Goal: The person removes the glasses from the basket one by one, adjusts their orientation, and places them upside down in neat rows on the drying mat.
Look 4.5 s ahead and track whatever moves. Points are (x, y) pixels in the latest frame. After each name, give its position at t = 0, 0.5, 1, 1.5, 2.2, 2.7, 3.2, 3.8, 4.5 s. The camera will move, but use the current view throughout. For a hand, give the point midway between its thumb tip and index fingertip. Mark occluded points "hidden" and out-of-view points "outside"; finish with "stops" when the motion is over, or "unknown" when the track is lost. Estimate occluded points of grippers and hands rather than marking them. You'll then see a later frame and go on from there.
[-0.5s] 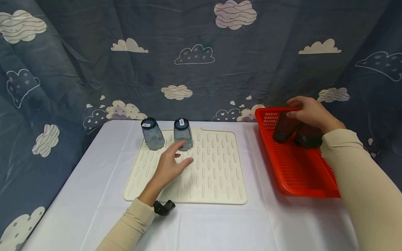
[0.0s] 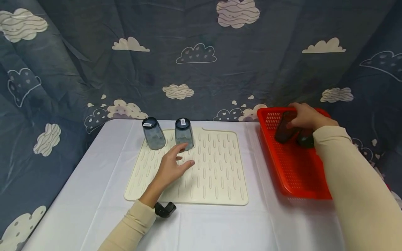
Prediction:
smoky blue drinking glass: (286, 128) (285, 127) (283, 128) (282, 127) (285, 123) (288, 121) (294, 122) (302, 122) (284, 120)
left hand: (197, 152) (196, 152) (196, 153) (194, 153) (192, 154) (192, 154) (188, 153) stops
right hand: (292, 117) (292, 120) (288, 123) (287, 124) (290, 122) (293, 120) (299, 122) (310, 124) (292, 122)

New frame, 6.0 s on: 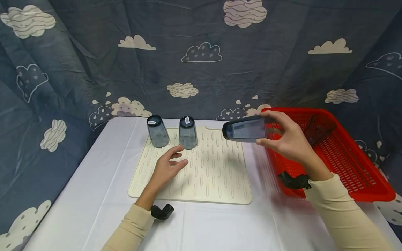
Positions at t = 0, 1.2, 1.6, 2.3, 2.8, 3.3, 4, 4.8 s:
smoky blue drinking glass: (247, 130) (218, 152) (218, 152) (212, 156) (213, 157) (214, 156) (214, 158) (219, 150)
left hand: (191, 153) (192, 156) (194, 157) (204, 158) (208, 160) (206, 158) (207, 152) (221, 140)
right hand: (262, 128) (234, 149) (235, 149) (229, 152) (230, 152) (232, 153) (229, 160) (230, 155)

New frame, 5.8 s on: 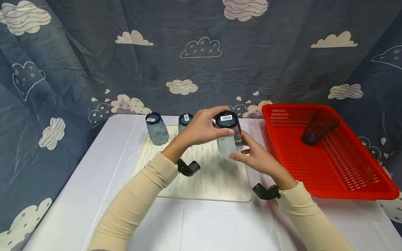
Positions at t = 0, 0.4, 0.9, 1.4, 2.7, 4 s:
smoky blue drinking glass: (229, 133) (222, 127) (222, 128) (219, 131) stops
left hand: (238, 121) (232, 115) (231, 116) (228, 118) (228, 119) (185, 150)
right hand: (237, 142) (253, 146) (276, 148) (304, 142) (316, 142) (331, 121)

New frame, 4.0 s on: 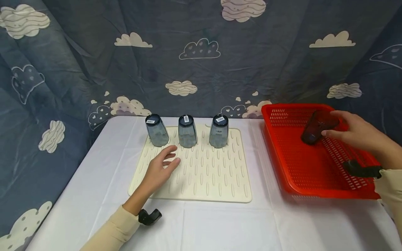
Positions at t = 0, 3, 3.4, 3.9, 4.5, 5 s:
smoky blue drinking glass: (319, 128) (318, 128) (322, 115) (330, 101) (317, 88) (294, 83)
left hand: (185, 151) (173, 163) stops
right hand: (330, 120) (325, 121) (329, 103) (340, 90) (332, 76) (310, 71)

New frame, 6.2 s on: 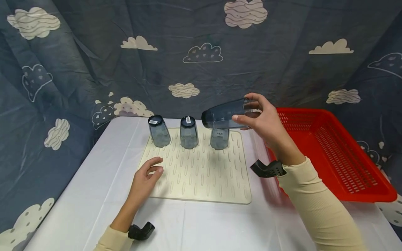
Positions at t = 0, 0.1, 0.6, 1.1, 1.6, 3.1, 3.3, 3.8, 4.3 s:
smoky blue drinking glass: (228, 114) (225, 119) (212, 145) (210, 148) (199, 150) (198, 143) (199, 143) (190, 149) (192, 152)
left hand: (169, 162) (170, 162) (171, 162) (176, 161) (188, 150) (200, 128) (203, 128) (199, 137) (201, 141)
right hand: (244, 106) (240, 112) (226, 136) (226, 140) (217, 141) (212, 152) (211, 153) (224, 155) (240, 163)

